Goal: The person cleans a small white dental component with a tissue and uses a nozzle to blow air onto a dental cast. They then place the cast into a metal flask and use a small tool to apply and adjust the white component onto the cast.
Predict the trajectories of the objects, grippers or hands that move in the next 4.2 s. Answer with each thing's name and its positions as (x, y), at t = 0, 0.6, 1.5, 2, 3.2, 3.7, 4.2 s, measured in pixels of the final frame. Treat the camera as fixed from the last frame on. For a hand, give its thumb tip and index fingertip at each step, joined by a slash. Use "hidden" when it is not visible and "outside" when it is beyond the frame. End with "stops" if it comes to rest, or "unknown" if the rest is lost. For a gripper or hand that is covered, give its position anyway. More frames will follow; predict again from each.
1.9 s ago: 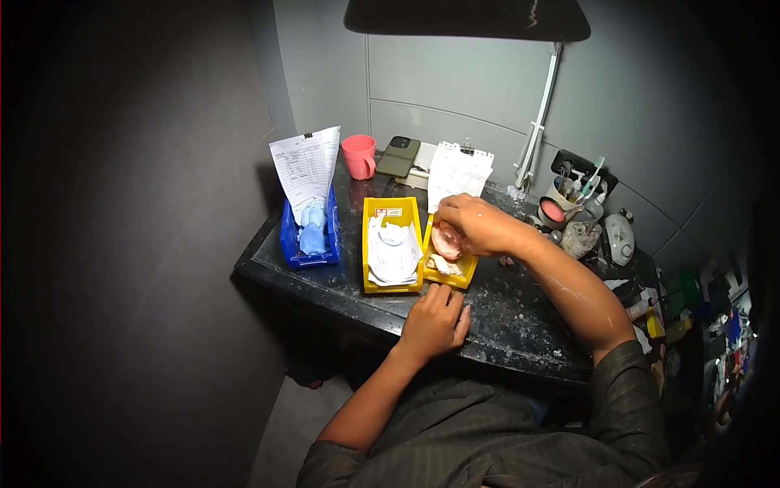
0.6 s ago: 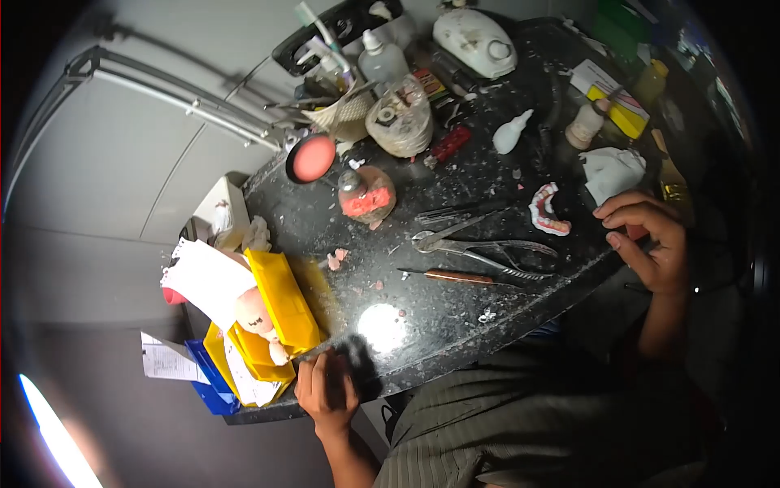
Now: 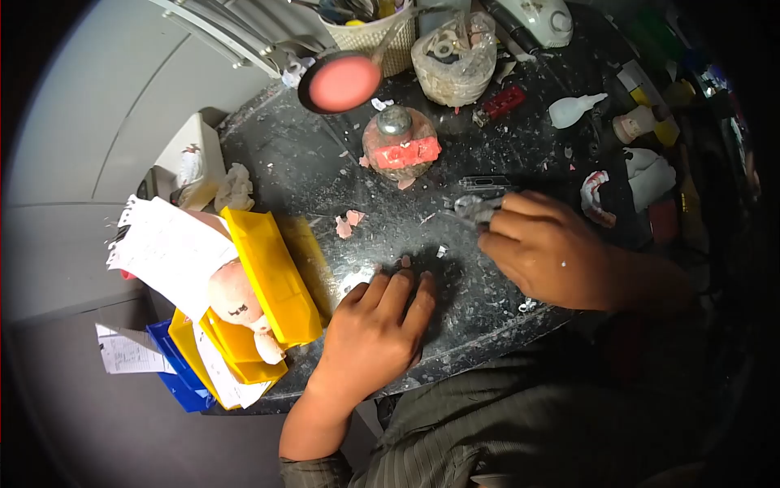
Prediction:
small white dental component: (441, 253) (453, 241) (473, 223) (478, 229) (442, 277) hidden hidden
white tissue: (650, 177) (650, 177) (650, 177) (650, 177) (674, 155) (444, 293) (448, 304)
left hand: (411, 321)/(427, 278) (399, 310)/(406, 263) (406, 299)/(418, 269) (414, 294)/(418, 265) (411, 240)/(465, 235) (393, 247)/(473, 217) (388, 271)/(456, 210)
right hand: (504, 265)/(508, 262) (460, 257)/(438, 243) (484, 223)/(472, 223) (487, 230)/(473, 229) (686, 175)/(690, 171) (501, 314)/(506, 292) (486, 299)/(480, 292)

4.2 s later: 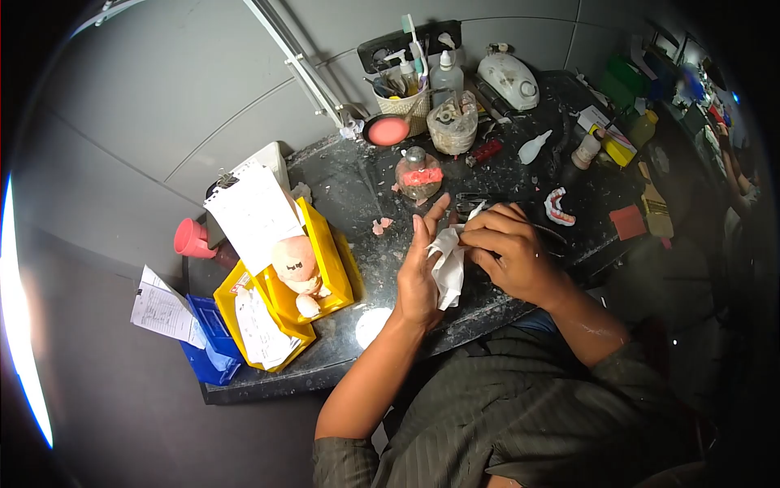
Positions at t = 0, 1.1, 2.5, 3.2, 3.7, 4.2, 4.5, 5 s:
white tissue: (447, 262) (494, 200) (470, 220) (466, 224) (462, 210) (460, 216) (449, 221) (446, 214)
left hand: (409, 215)/(449, 200) (456, 197)/(474, 204) (450, 241)/(451, 222) (449, 239)/(450, 233) (434, 233)/(432, 230) (431, 234)/(431, 233) (413, 239)/(405, 236) (422, 241)/(413, 239)
right hand: (472, 255)/(466, 244) (504, 210)/(484, 208) (471, 229)/(454, 229) (468, 230)/(463, 223) (467, 230)/(467, 215) (468, 234)/(474, 222) (483, 231)/(492, 210) (450, 256)/(442, 242)

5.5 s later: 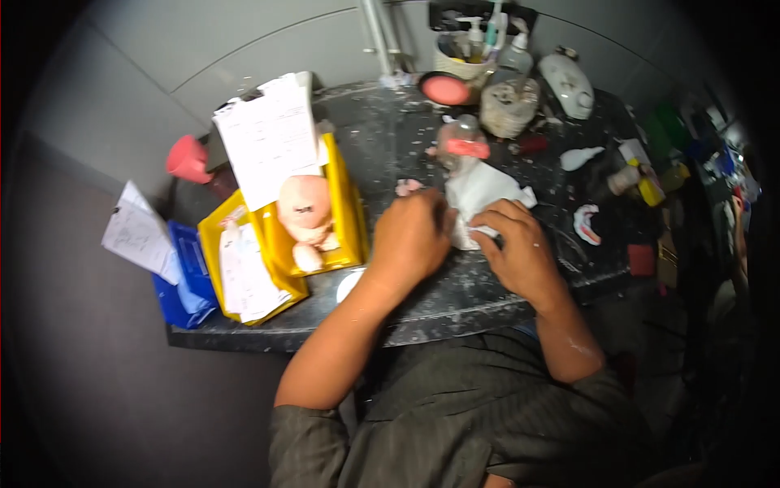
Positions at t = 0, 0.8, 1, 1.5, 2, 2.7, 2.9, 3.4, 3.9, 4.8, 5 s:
left hand: (452, 214)/(441, 210) (437, 202)/(431, 201) (436, 200)/(429, 201) (439, 199)/(435, 198) (443, 201)/(440, 201) (483, 217)/(481, 219) stops
right hand: (480, 236)/(479, 226) (479, 229)/(483, 220) (476, 231)/(481, 221) (482, 227)/(487, 217) (494, 222)/(499, 208) (496, 216)/(504, 189) (499, 217)/(506, 188) (496, 224)/(503, 190) (494, 227)/(502, 198) (495, 219)/(494, 206) (494, 220)/(493, 206)

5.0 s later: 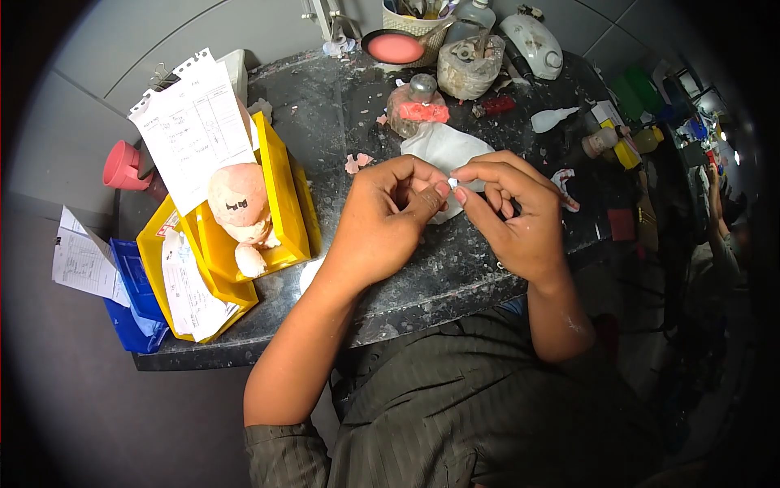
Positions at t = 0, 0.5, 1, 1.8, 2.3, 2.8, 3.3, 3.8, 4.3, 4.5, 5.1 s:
small white dental component: (452, 183) (462, 177) (424, 208) (425, 208) (425, 209) (470, 187) (461, 184) (436, 199) stops
white tissue: (444, 154) (444, 154) (451, 167) (450, 168) (450, 168) (449, 172) stops
left hand: (445, 190)/(444, 193) (398, 205)/(378, 194) (405, 213)/(403, 205) (407, 213)/(405, 206) (406, 214)/(406, 207) (410, 212)/(407, 206) (392, 201)/(407, 186) (398, 214)/(405, 198) (392, 193)/(393, 176) (384, 181)/(390, 169) (387, 180)/(377, 166)
right hand: (463, 193)/(461, 177) (467, 188)/(465, 174) (436, 214)/(431, 207) (437, 215)/(433, 208) (438, 215)/(433, 206) (488, 185)/(465, 187) (465, 190)/(462, 178) (446, 205)/(446, 195) (597, 200)/(605, 178) (619, 211)/(627, 196) (618, 212)/(619, 203)

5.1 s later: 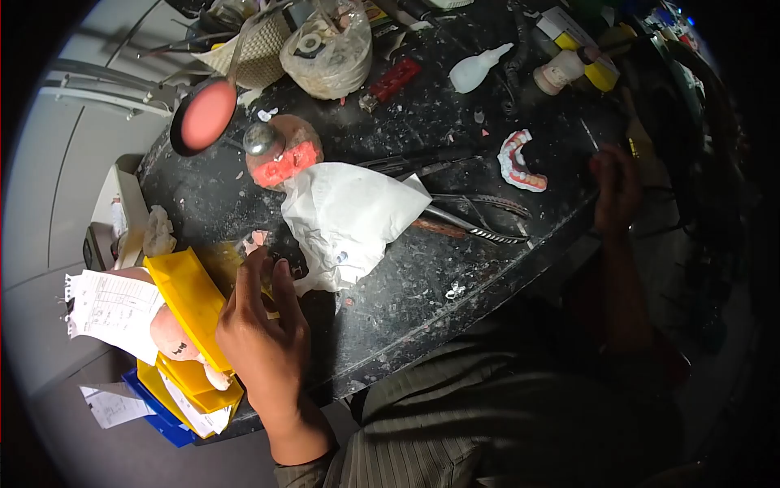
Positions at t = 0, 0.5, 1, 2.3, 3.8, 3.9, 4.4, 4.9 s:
white dental cast with pink wax denture: (517, 165) (517, 165) (517, 165) (343, 332) (366, 400) (367, 401) (376, 404) (376, 394)
small dark carving knife: hidden hidden hidden hidden (522, 381) (516, 396) (492, 438) (476, 432)
left hand: (279, 270)/(264, 256) (286, 264)/(274, 253) (283, 265)/(275, 259) (377, 425)/(349, 383) (392, 454)/(357, 447) (397, 456)/(357, 447) (414, 460)/(377, 452) (411, 458)/(384, 436)
right hand: (605, 159)/(603, 145) (594, 156)/(594, 145) (544, 208)/(555, 179) (476, 222)/(471, 211) (506, 389)/(499, 385) (503, 404)/(492, 396) (492, 445)/(480, 432) (481, 439)/(473, 429)

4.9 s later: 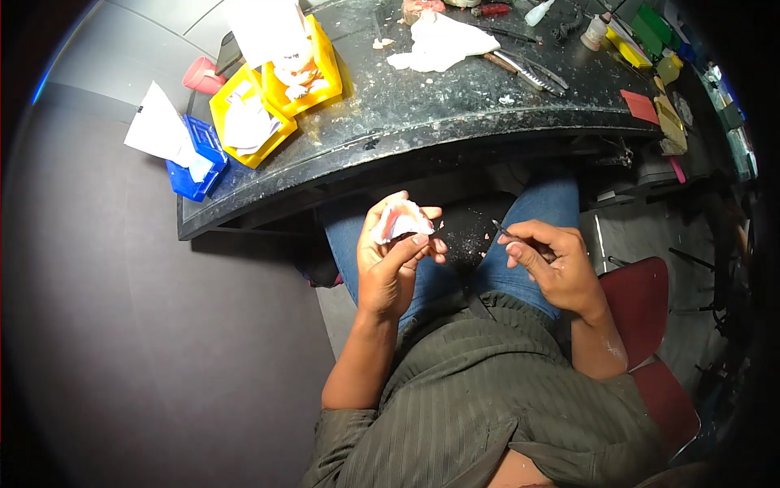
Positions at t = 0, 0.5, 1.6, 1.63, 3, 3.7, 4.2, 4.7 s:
white dental cast with pink wax denture: (402, 222) (416, 234) (415, 244) (415, 245) (411, 249) (401, 254) (411, 255) (409, 251)
small dark carving knife: (507, 232) (465, 237) (458, 242) (459, 242) (451, 243) (490, 190) (450, 248) (446, 242)
left hand: (422, 233)/(405, 192) (447, 248)/(423, 199) (452, 246)/(431, 219) (453, 248)/(432, 221) (449, 249)/(424, 223) (436, 249)/(407, 227) (447, 256)/(422, 230) (441, 246)/(415, 224)
right hand: (510, 245)/(503, 232) (481, 247)/(478, 230) (472, 249)/(474, 239) (472, 250)/(474, 240) (467, 251)/(467, 240) (501, 198)/(501, 196) (460, 256)/(468, 248) (457, 250)/(460, 243)

